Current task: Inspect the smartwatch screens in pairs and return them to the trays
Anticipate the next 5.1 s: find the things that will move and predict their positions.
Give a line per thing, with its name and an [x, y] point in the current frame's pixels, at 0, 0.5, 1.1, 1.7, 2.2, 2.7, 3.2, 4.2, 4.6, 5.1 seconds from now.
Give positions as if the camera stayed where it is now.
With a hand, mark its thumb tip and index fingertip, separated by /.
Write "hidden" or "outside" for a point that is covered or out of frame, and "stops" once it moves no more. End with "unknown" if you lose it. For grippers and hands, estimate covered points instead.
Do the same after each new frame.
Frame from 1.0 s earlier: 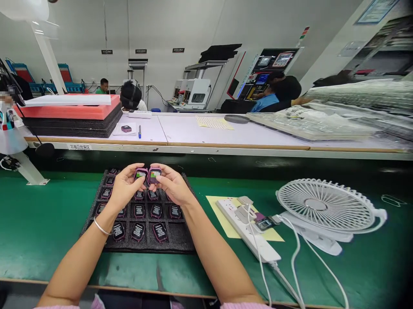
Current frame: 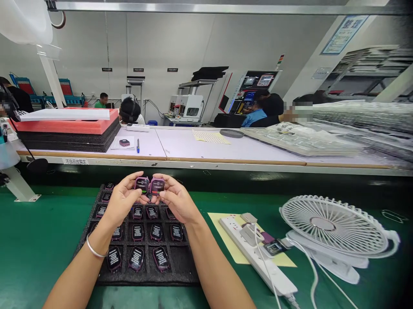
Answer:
left hand: [145, 189]/[143, 172] [142, 183]/[141, 171] [145, 190]/[141, 171] [146, 190]/[142, 173] [145, 189]/[144, 176] [145, 189]/[144, 176] [147, 189]/[145, 177] [148, 192]/[145, 175] [148, 187]/[146, 181] [148, 194]/[145, 175]
right hand: [158, 192]/[153, 175] [160, 180]/[154, 174] [157, 192]/[154, 175] [154, 190]/[152, 175] [155, 190]/[153, 178] [155, 192]/[153, 178] [155, 189]/[154, 178] [156, 190]/[155, 177] [156, 185]/[154, 183] [154, 193]/[154, 177]

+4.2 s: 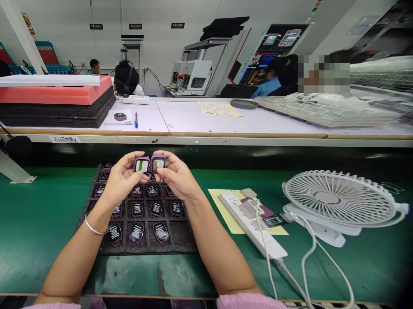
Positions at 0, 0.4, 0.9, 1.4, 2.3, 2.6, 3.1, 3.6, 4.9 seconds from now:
left hand: [147, 172]/[143, 154] [147, 167]/[144, 160] [147, 174]/[142, 153] [146, 167]/[141, 157] [147, 168]/[141, 160] [140, 159]/[141, 161] [146, 170]/[143, 159] [146, 171]/[141, 155] [143, 168]/[142, 152]
right hand: [155, 170]/[154, 155] [156, 164]/[153, 161] [153, 173]/[154, 155] [154, 169]/[150, 157] [151, 171]/[152, 160] [156, 162]/[154, 163] [151, 169]/[152, 161] [151, 167]/[152, 159] [165, 153]/[157, 155]

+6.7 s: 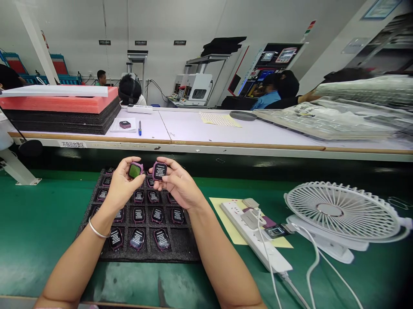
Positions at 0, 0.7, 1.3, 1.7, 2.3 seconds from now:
purple smartwatch: [135, 171] [185, 240] [184, 242] [131, 304] hidden
purple smartwatch: [160, 171] [208, 240] [207, 242] [162, 294] hidden
black foam tray of purple watches: [141, 215] [141, 215] [153, 217] [91, 263] hidden
left hand: [146, 175]/[140, 160] [193, 253]/[187, 235] [80, 240]/[76, 229] unknown
right hand: [162, 178]/[157, 161] [214, 253]/[202, 231] [206, 211]/[200, 205] [161, 236]/[155, 228] [67, 289]/[58, 263]

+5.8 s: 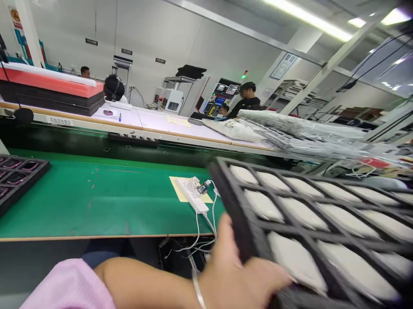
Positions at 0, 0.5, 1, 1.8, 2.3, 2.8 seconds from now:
black foam tray of white watches: [323, 232] [112, 208] [118, 208] [126, 207] stops
white charging cable: [214, 210] [214, 210] [214, 210] [180, 177] [134, 162] [127, 171]
white smartwatch: hidden [66, 158] [81, 156] [98, 153] hidden hidden
white smartwatch: hidden [144, 152] [148, 156] [154, 162] stops
white smartwatch: hidden [87, 161] [97, 162] [109, 164] stops
white smartwatch: hidden [131, 156] [137, 161] [145, 169] stops
left hand: [297, 283]/[251, 218] [49, 196]/[56, 186] unknown

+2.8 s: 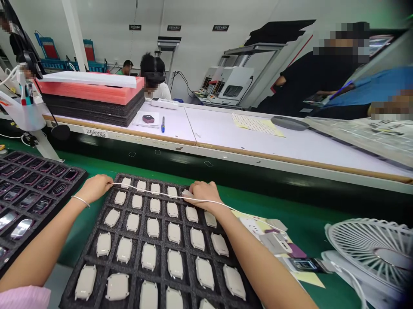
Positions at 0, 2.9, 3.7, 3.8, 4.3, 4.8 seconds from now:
white charging cable: [165, 195] [176, 212] [169, 204] stops
white charging cable: hidden outside [253, 245] [254, 253] [234, 199] [234, 204]
white smartwatch: [188, 195] [188, 195] [208, 200] stops
left hand: [111, 183]/[112, 187] [130, 173]/[128, 176] [132, 175]/[131, 180] [132, 175]/[129, 181] [130, 182]/[129, 181] [125, 184]/[131, 177]
right hand: [186, 194]/[192, 196] outside [216, 204]/[205, 198] [212, 205]/[202, 199] [207, 192]/[201, 194] [209, 187]/[204, 194]

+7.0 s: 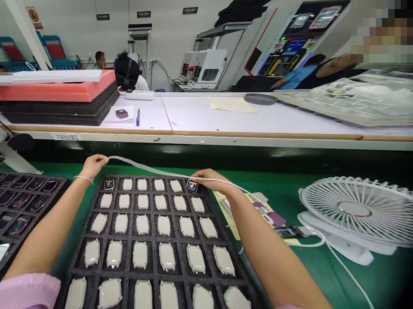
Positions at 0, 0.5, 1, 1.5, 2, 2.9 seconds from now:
white charging cable: [161, 173] [177, 169] [162, 174] [150, 176] [149, 177] [143, 177]
white charging cable: [226, 183] hidden hidden hidden [176, 175] [181, 175]
left hand: [116, 164]/[113, 168] [128, 187]/[127, 189] [129, 184]/[130, 178] [130, 176]/[129, 182] [128, 185]/[132, 182] [128, 177]/[132, 180]
right hand: [194, 177]/[192, 180] [185, 189]/[178, 190] [176, 187]/[171, 183] [171, 177]/[171, 184] stops

